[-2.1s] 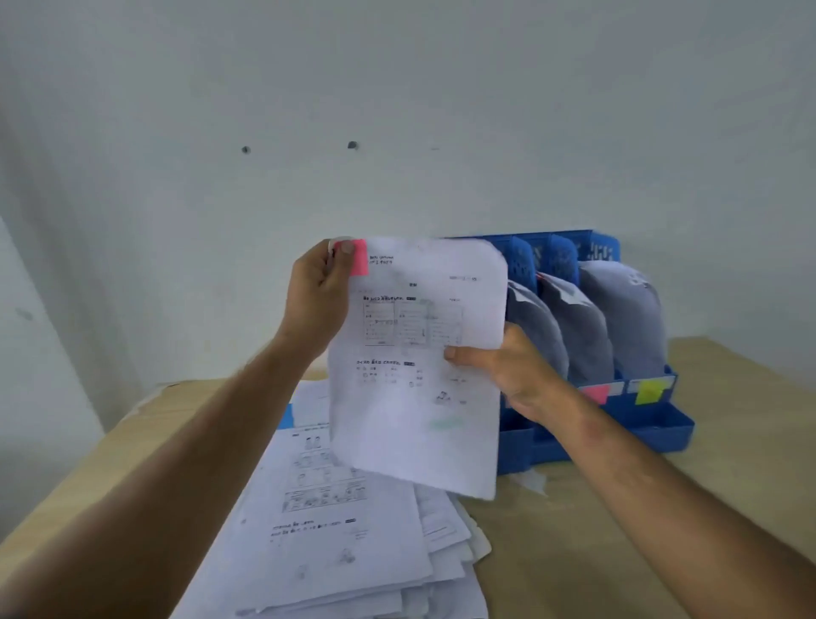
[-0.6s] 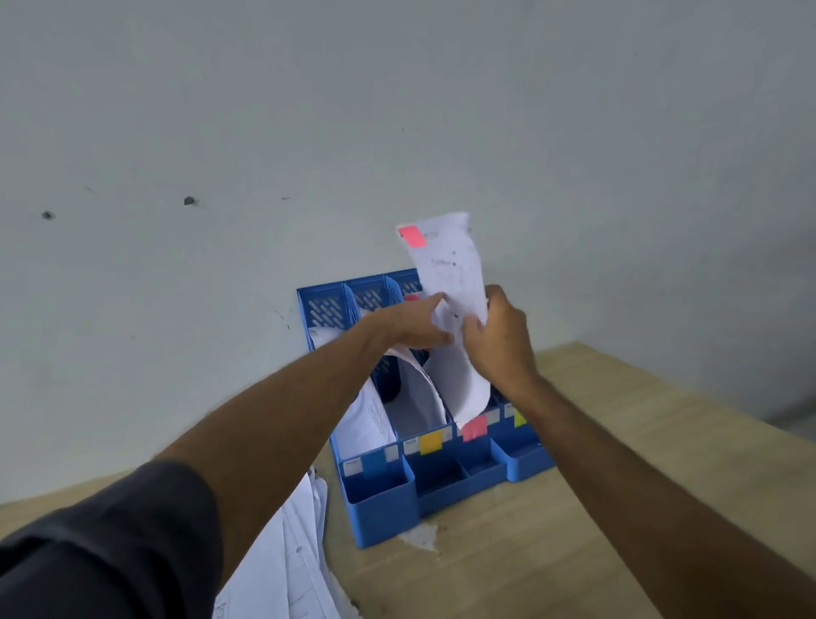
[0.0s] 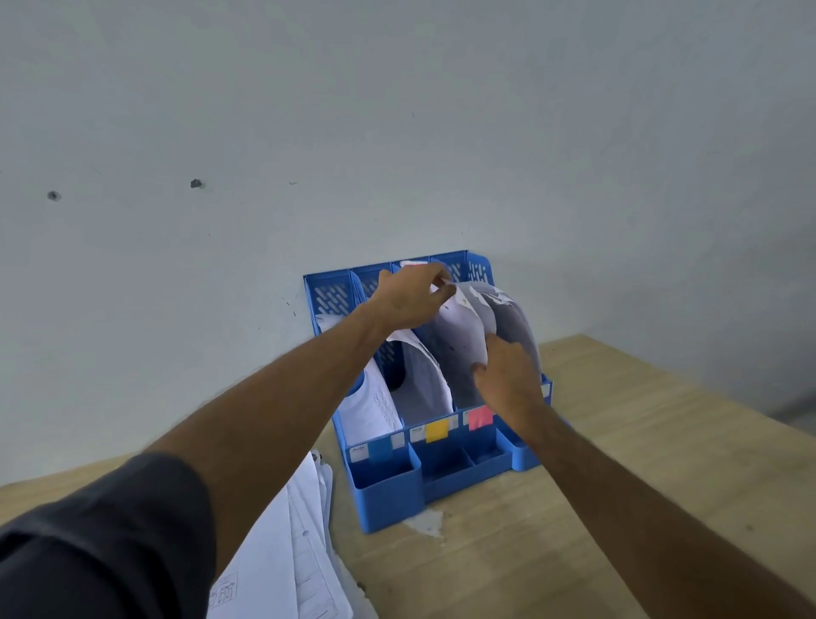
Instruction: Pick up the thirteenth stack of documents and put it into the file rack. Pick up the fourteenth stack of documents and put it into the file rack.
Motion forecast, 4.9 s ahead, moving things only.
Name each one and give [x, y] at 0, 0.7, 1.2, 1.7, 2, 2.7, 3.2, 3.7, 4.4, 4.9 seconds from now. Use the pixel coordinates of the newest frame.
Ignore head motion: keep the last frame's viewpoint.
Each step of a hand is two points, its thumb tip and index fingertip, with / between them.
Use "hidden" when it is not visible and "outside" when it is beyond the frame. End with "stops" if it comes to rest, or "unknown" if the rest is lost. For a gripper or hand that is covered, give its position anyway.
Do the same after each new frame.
comic worksheet with blue tab: [258, 562] [258, 562] [242, 573] [252, 560] [264, 523] [372, 405] [379, 346] [378, 353] [374, 372] [360, 385]
left hand: [451, 284]/[448, 285] [353, 319]/[356, 316] [134, 537]/[143, 503] [142, 508]/[135, 490] [136, 445]/[133, 456] [298, 362]/[288, 355] [373, 303]/[363, 295] [371, 288]/[349, 280] [392, 342]/[357, 304] [361, 351]/[341, 325]
right hand: [476, 358]/[482, 347] [343, 377]/[374, 387] [235, 521]/[264, 463] [250, 433]/[246, 439] [272, 396]/[272, 402] [389, 362]/[381, 340] [383, 303]/[383, 288] [393, 351]/[398, 339] [391, 376]/[402, 383] [383, 383]/[398, 384]

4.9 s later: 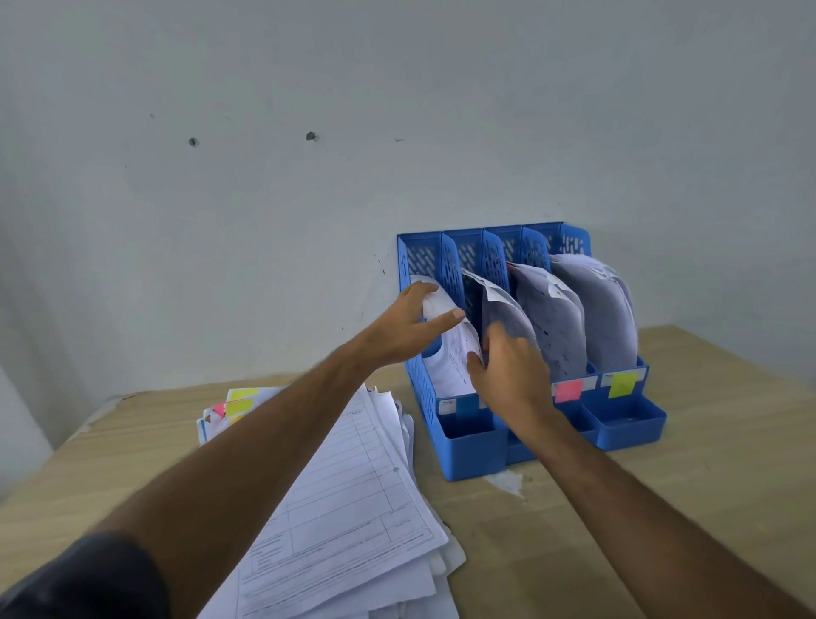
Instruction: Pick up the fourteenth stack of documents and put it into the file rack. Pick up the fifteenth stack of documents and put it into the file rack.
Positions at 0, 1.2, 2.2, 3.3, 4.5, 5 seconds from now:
lined form with orange tab: [334, 504] [307, 508] [401, 405] [572, 303] [508, 316] [513, 312]
left hand: [458, 310]/[436, 284] [255, 431]/[244, 427] [333, 268]/[338, 265] [540, 337]/[525, 288] [487, 261]/[481, 260] [486, 280]/[494, 253]
right hand: [475, 344]/[490, 347] [362, 390]/[358, 389] [438, 367]/[432, 339] [618, 265]/[608, 260] [528, 332]/[535, 345] [502, 321]/[519, 339]

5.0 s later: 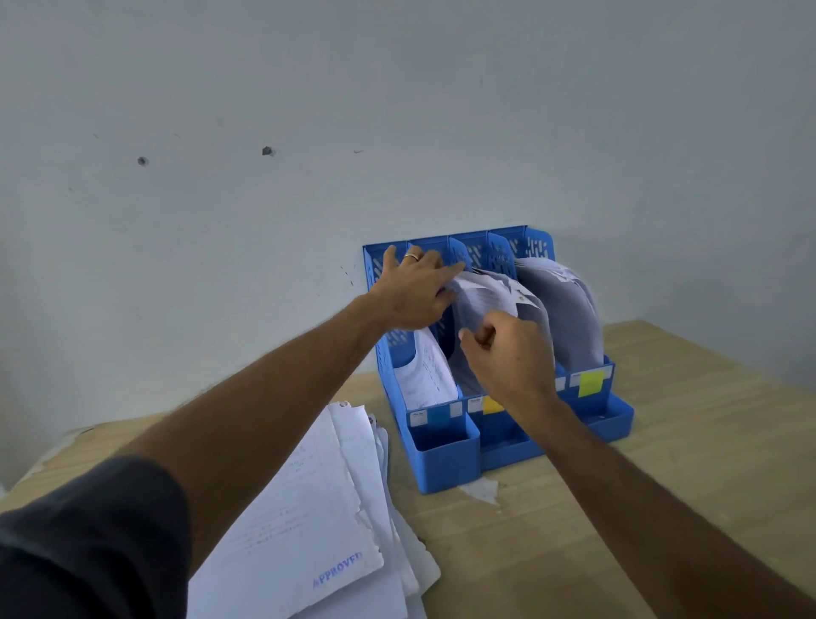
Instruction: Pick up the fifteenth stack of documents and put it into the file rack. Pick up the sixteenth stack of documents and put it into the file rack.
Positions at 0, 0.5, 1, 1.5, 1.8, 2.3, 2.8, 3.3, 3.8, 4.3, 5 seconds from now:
lined form with orange tab: [477, 319] [482, 330] [484, 328] [471, 342] stops
approved-stamped document with yellow tab: [278, 517] [278, 517] [278, 517] [278, 517] [268, 511] [259, 515] [229, 473] [419, 391] [604, 355] [614, 318] [571, 275]
left hand: [451, 288]/[458, 260] [457, 279]/[458, 271] [466, 286]/[470, 275] [316, 346]/[317, 337] [195, 463]/[213, 428] [209, 450]/[203, 424] [218, 346]/[210, 345] [367, 275]/[362, 267] [567, 278]/[559, 271] [539, 287]/[507, 307] [564, 273]/[537, 228]
right hand: [468, 328]/[485, 346] [499, 307]/[524, 322] [500, 333]/[512, 331] [330, 385]/[346, 385] [298, 419]/[315, 396] [312, 384]/[315, 389] [324, 363]/[345, 343] [462, 367]/[459, 338] [609, 333]/[594, 333] [659, 290]/[649, 295] [605, 277]/[604, 255]

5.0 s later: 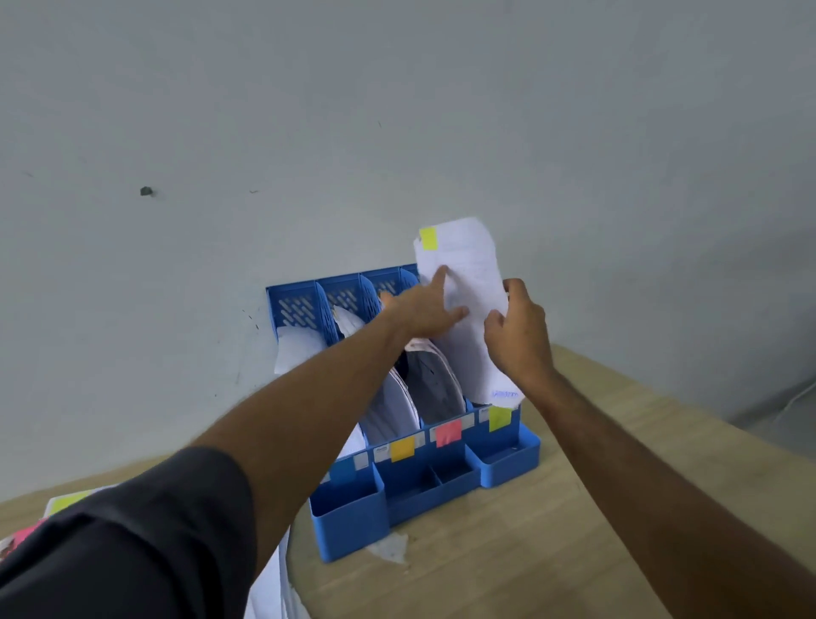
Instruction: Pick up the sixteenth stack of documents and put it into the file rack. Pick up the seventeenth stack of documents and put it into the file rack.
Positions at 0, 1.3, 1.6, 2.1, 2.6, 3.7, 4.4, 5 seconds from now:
approved-stamped document with yellow tab: [469, 313] [455, 350] stops
comic worksheet with pink tab: [224, 597] [224, 597] [224, 597] outside outside [203, 510] [454, 389] [459, 341]
left hand: [468, 309]/[442, 265] [297, 349]/[307, 347] [113, 483]/[116, 478] [75, 576]/[39, 532] [18, 546]/[29, 532] [96, 425]/[83, 407] [408, 299]/[401, 335] [428, 337]/[393, 344]
right hand: [502, 312]/[501, 291] [307, 378]/[328, 393] [173, 467]/[201, 461] [175, 531]/[218, 513] [192, 525]/[227, 482] [253, 403]/[266, 384] [466, 364]/[457, 361] [502, 301]/[492, 290]

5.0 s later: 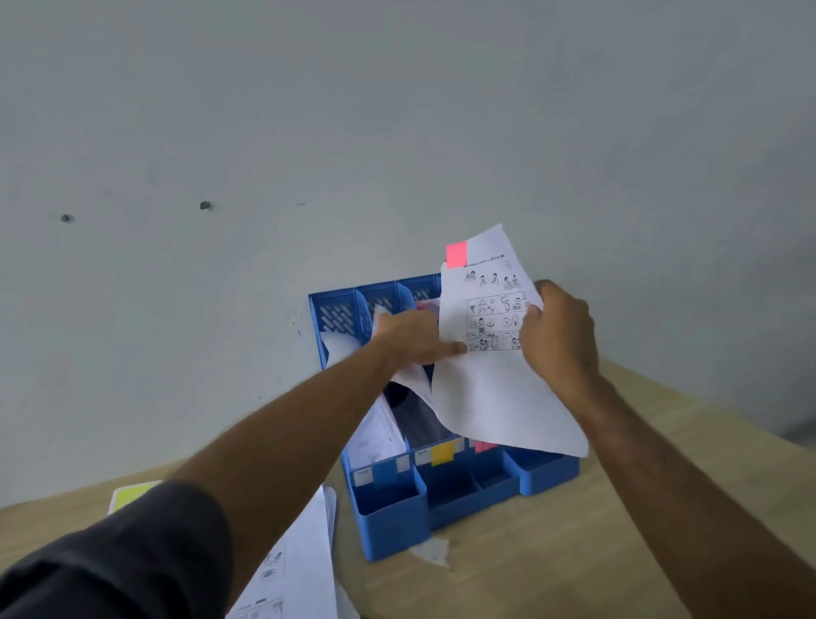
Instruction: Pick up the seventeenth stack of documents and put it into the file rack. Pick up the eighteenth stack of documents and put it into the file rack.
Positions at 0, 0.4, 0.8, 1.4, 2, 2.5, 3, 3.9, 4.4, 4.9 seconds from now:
comic worksheet with pink tab: [497, 347] [467, 324] [456, 334] [469, 363] stops
picture-grid worksheet with blue tab: [281, 568] [281, 568] [281, 568] [281, 568] [281, 568] [243, 606] [242, 607] [323, 464] [371, 385] [371, 371]
left hand: [466, 343]/[431, 349] [469, 324]/[447, 292] [444, 273]/[431, 219] [461, 329]/[462, 308] [260, 393]/[262, 386] [193, 545]/[161, 513] [163, 527]/[158, 530] [250, 418]/[233, 396] [387, 355]/[376, 336] [381, 324]/[364, 308]
right hand: [541, 308]/[531, 298] [484, 319]/[488, 304] [490, 361]/[486, 330] [490, 379]/[503, 382] [295, 421]/[320, 432] [251, 516]/[302, 473] [278, 484]/[278, 484] [363, 406]/[351, 380] [408, 330]/[406, 312] [402, 377]/[407, 368]

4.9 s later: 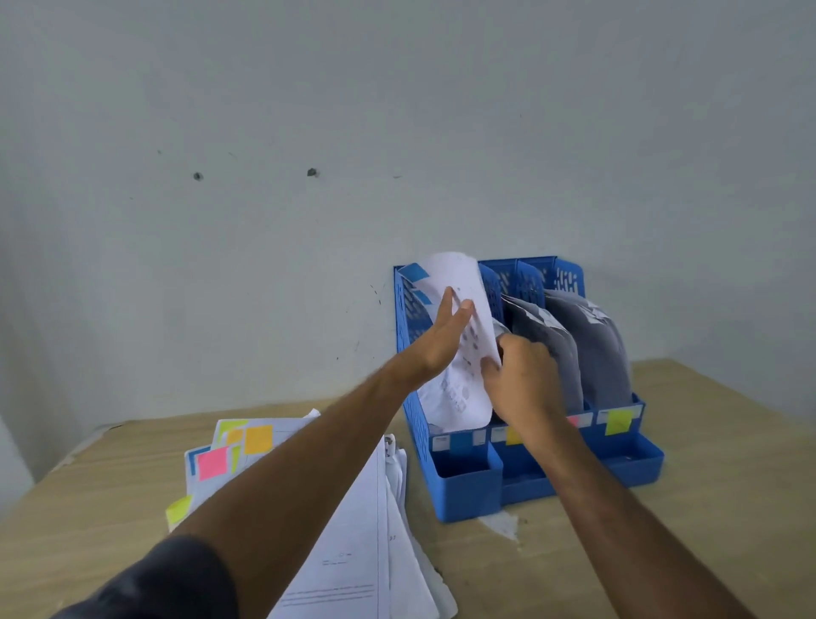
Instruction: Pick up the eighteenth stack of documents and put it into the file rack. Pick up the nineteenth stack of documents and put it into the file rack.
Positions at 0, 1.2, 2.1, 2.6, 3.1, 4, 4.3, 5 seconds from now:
picture-grid worksheet with blue tab: [456, 345] [450, 365] [450, 365] [450, 365] [450, 365] [450, 365] [450, 365] hidden
medical form with orange tab: [334, 542] [334, 542] [296, 540] [301, 505] [286, 505] [268, 515] [309, 436] [519, 389]
left hand: [474, 300]/[452, 284] [320, 383]/[323, 378] [259, 432]/[257, 433] [250, 381]/[249, 388] [233, 381]/[238, 392] [220, 380]/[224, 390] [234, 322]/[239, 328] [481, 296]/[479, 315]
right hand: [487, 355]/[491, 347] [330, 448]/[347, 430] [348, 416]/[357, 431] [355, 396]/[371, 388] [342, 405]/[369, 376] [339, 377]/[335, 414] [348, 415]/[346, 392] [542, 367]/[532, 352]

